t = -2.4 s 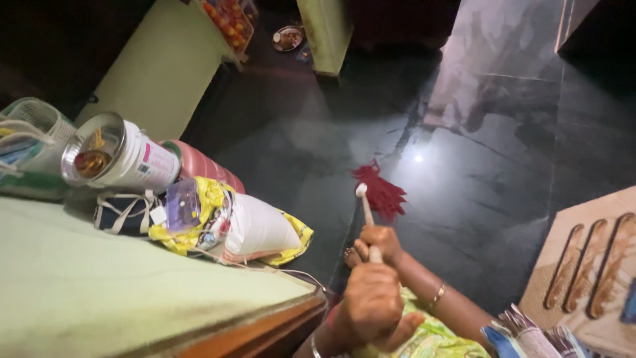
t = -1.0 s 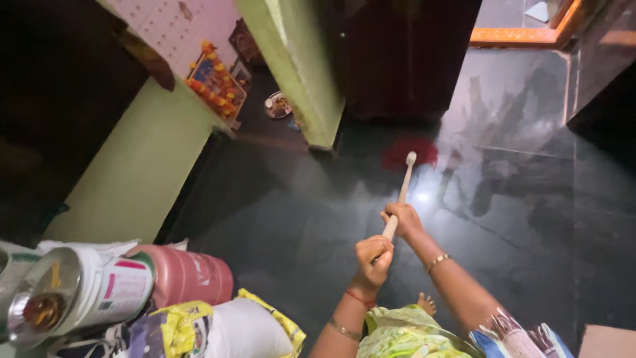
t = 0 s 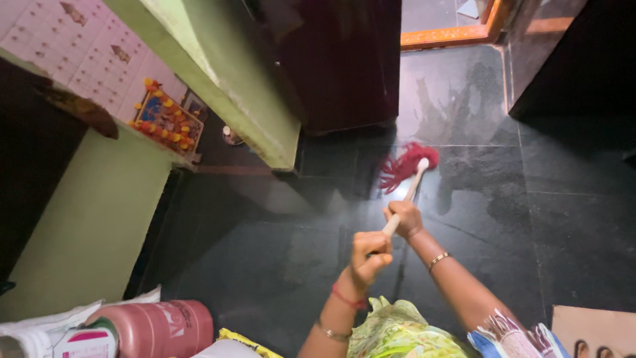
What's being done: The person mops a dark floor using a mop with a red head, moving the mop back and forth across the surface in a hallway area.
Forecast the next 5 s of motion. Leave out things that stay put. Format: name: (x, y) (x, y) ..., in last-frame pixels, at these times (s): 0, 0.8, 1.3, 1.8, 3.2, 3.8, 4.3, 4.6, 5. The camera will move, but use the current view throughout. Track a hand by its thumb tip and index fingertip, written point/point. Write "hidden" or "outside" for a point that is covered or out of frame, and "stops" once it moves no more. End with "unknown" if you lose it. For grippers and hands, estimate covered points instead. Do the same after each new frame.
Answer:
red string mop with long handle: (420, 172) (448, 190) (475, 135) (527, 158) outside outside outside (603, 154) (422, 151)
left hand: (386, 259)/(378, 257) (478, 275)/(457, 261) (479, 232)/(467, 231) (519, 151)/(480, 165) outside outside/(610, 156) outside/(620, 206) (575, 226)/(547, 236) (445, 279)/(420, 274)
right hand: (383, 212)/(394, 218) (412, 218)/(431, 227) (440, 193)/(451, 196) (455, 176)/(468, 184) (551, 149)/(564, 154) (538, 160)/(548, 168) (563, 192)/(578, 196) (503, 200)/(514, 198) (383, 210)/(393, 208)

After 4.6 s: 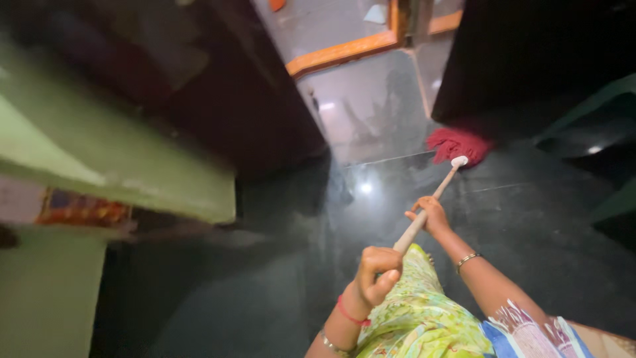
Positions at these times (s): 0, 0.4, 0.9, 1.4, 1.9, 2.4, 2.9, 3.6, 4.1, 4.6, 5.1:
red string mop with long handle: (454, 170) (299, 199) (301, 230) (473, 245) (367, 248) (194, 282) (273, 292) (401, 316) (205, 326) (206, 346) (389, 322)
left hand: (397, 276)/(389, 281) outside outside (356, 319)/(363, 323) outside outside outside outside outside outside outside
right hand: (405, 214)/(414, 210) (299, 247)/(309, 243) (282, 281)/(296, 273) (415, 261)/(429, 264) (354, 260)/(363, 266) (235, 312)/(242, 304) (287, 319)/(294, 310) (368, 306)/(379, 308) (250, 342)/(255, 335) outside/(246, 357) (369, 323)/(372, 317)

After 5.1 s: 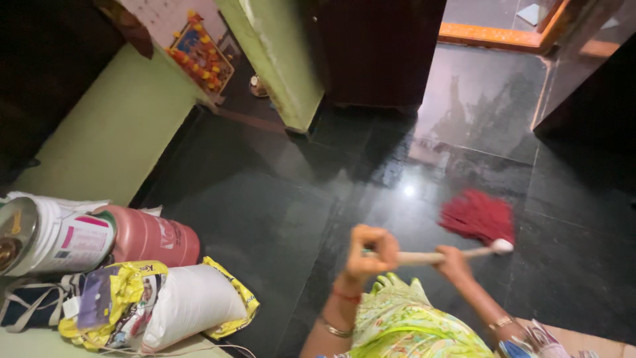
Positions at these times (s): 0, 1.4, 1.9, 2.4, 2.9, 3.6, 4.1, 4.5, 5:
red string mop with long handle: (493, 249) (248, 211) (402, 266) (477, 292) (294, 237) (191, 258) (397, 291) (459, 310) (268, 232)
left hand: (384, 266)/(380, 259) (163, 297)/(156, 306) (292, 274)/(286, 274) (381, 316)/(374, 313) outside outside (265, 319)/(278, 327) (364, 342)/(367, 344) outside
right hand: (429, 260)/(434, 256) (244, 262)/(255, 253) (366, 271)/(370, 268) (421, 278)/(433, 287) (292, 264)/(301, 271) (206, 307)/(220, 295) (361, 297)/(364, 292) (410, 295)/(422, 304) (273, 256)/(281, 261)

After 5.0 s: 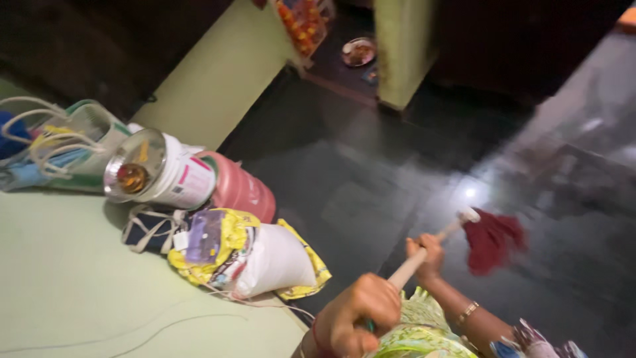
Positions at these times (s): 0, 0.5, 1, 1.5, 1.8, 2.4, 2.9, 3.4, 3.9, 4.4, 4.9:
red string mop with long handle: (461, 221) (283, 170) (349, 212) (571, 304) (617, 341) (382, 159) (266, 126) (336, 151) (513, 210) (631, 339) (414, 266)
left hand: (375, 350)/(367, 330) (301, 266)/(295, 274) (216, 293)/(250, 300) (465, 273)/(468, 278) (519, 324)/(507, 334) (316, 237)/(306, 230) (275, 195)/(273, 203) (242, 226)/(245, 229) (412, 234)/(414, 240) (501, 309)/(497, 315) outside
right hand: (410, 241)/(420, 249) (300, 229)/(303, 224) (325, 261)/(327, 254) (488, 285)/(492, 278) (527, 310)/(532, 309) (366, 194)/(374, 200) (287, 187)/(290, 183) (310, 209)/(311, 204) (444, 227)/(446, 224) (520, 294)/(533, 307) (358, 275)/(371, 286)

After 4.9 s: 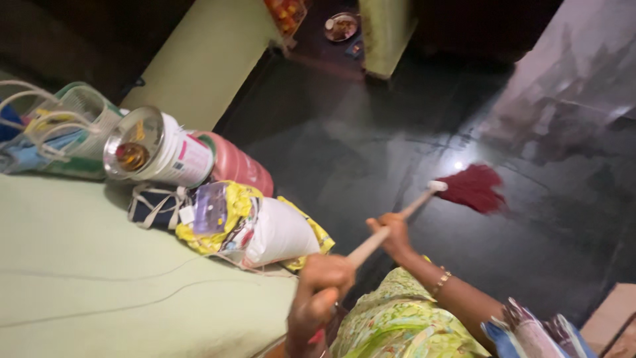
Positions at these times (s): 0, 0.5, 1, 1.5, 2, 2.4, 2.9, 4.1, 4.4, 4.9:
red string mop with long handle: (430, 192) (328, 218) (476, 251) (623, 265) (445, 220) (433, 232) (599, 254) (518, 139) (548, 72) (591, 82)
left hand: (338, 296)/(336, 293) (246, 332)/(255, 341) (336, 275)/(342, 284) (510, 279)/(508, 272) outside (293, 352)/outside (501, 262)/(496, 277) (575, 260)/(548, 247) (551, 178)/(537, 175) (603, 77)/(584, 87)
right hand: (371, 224)/(385, 233) (306, 264)/(313, 258) (406, 268)/(405, 260) (514, 256)/(527, 264) (372, 265)/(378, 261) (364, 286)/(361, 280) (502, 260)/(503, 257) (463, 188)/(467, 192) (492, 152)/(500, 146) (502, 125)/(516, 134)

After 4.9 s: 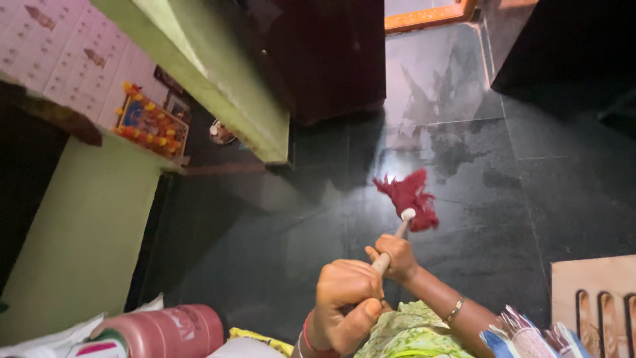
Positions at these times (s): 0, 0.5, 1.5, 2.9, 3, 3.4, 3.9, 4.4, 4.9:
red string mop with long handle: (405, 222) (446, 138) (484, 101) (497, 137) (498, 144) (488, 117) (531, 142) (540, 90) (531, 18)
left hand: (381, 311)/(374, 312) (477, 240)/(457, 246) (601, 247)/(605, 237) outside outside (554, 245)/(560, 248) (605, 209)/(572, 211) outside/(590, 109) (596, 73)/(570, 87)
right hand: (367, 249)/(383, 253) (423, 191)/(433, 194) (474, 177)/(482, 181) (495, 203)/(507, 209) (496, 206)/(509, 213) (448, 190)/(463, 192) (474, 196)/(491, 202) (475, 145)/(495, 150) (505, 83)/(512, 91)

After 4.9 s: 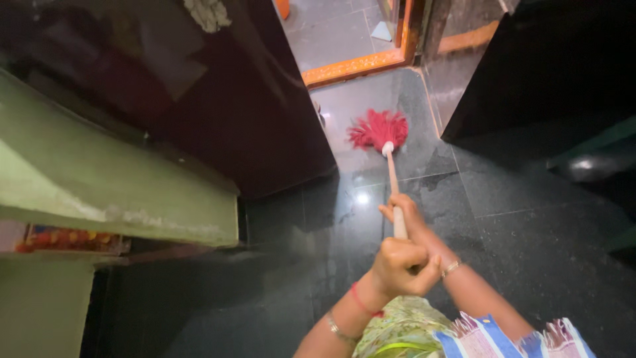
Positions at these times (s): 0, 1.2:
red string mop with long handle: (390, 158) (466, 137)
left hand: (435, 261)/(413, 274) (486, 192)/(470, 209)
right hand: (391, 201)/(399, 210) (423, 179)/(434, 180)

